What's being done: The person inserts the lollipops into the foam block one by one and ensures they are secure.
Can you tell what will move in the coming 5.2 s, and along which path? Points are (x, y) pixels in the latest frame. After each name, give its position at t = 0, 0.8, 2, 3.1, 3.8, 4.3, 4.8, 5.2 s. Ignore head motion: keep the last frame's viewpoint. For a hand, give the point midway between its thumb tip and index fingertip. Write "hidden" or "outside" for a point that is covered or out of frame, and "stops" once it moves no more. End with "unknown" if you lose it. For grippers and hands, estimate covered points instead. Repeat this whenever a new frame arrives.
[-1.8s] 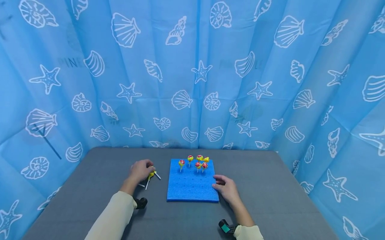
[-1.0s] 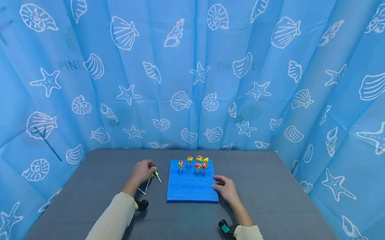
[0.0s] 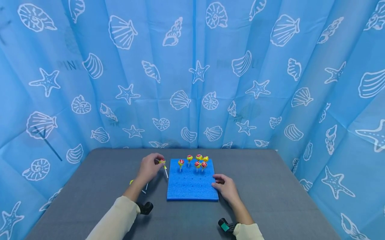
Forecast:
yellow and red wrapped lollipop: (164, 165) (173, 167) (178, 169) stops
left hand: (168, 161) (178, 165) (184, 167) (184, 168) (184, 168) (181, 171) (169, 166) (158, 164)

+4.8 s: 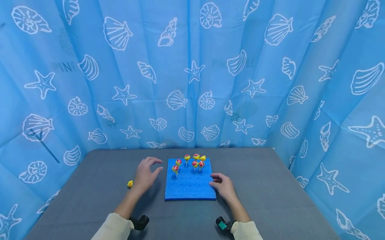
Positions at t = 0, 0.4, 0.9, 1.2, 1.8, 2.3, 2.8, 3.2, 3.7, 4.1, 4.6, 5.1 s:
yellow and red wrapped lollipop: (142, 172) (142, 172) (142, 172) (142, 172) (144, 170) (147, 169) (147, 168) (147, 166) (147, 167) (146, 164) (151, 158) (156, 158)
left hand: (166, 165) (155, 164) (149, 169) (149, 170) (148, 169) (149, 171) (150, 167) (151, 167) (151, 166) (151, 164) (156, 157) (161, 155)

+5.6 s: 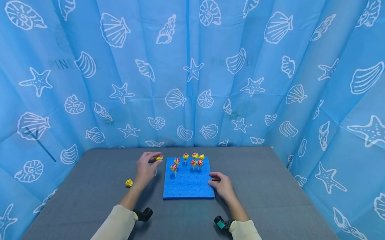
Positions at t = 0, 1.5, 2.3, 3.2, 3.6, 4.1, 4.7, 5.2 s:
yellow and red wrapped lollipop: (159, 160) (165, 170) (169, 171) (171, 172) stops
left hand: (164, 157) (170, 168) (174, 169) (177, 171) stops

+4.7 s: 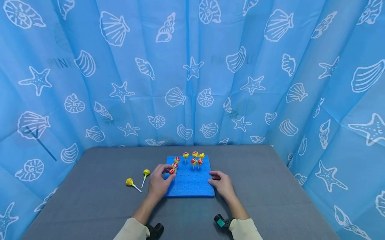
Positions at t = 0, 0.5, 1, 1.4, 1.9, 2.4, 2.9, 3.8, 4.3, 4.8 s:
yellow and red wrapped lollipop: (146, 175) (146, 175) (146, 175) hidden hidden hidden (146, 167) (150, 157) (156, 151) (165, 149)
left hand: (178, 171) (177, 171) (171, 168) (162, 163) (156, 165) (153, 166) (154, 168) (159, 155) (167, 149) (175, 147)

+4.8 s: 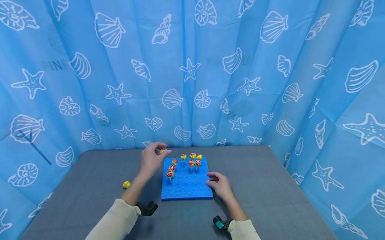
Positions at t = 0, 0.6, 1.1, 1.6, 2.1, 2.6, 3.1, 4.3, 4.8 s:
yellow and red wrapped lollipop: (162, 151) (173, 153) (183, 166) (189, 173) (189, 173) (191, 171) stops
left hand: (172, 149) (182, 151) (190, 163) (196, 171) (196, 171) (198, 169) (200, 167) (200, 168) (188, 172)

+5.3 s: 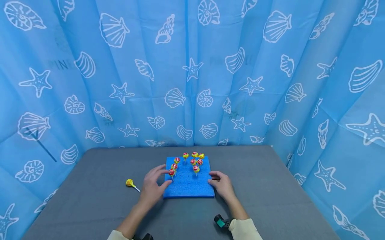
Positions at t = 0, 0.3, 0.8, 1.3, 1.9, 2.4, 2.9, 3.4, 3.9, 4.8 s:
yellow and red wrapped lollipop: (131, 184) (131, 184) (131, 184) (131, 184) (132, 183) (131, 183) (134, 179) (138, 172) (152, 162) (180, 167)
left hand: (174, 176) (159, 173) (147, 174) (140, 179) (138, 181) (137, 179) (140, 175) (143, 166) (155, 158) (184, 166)

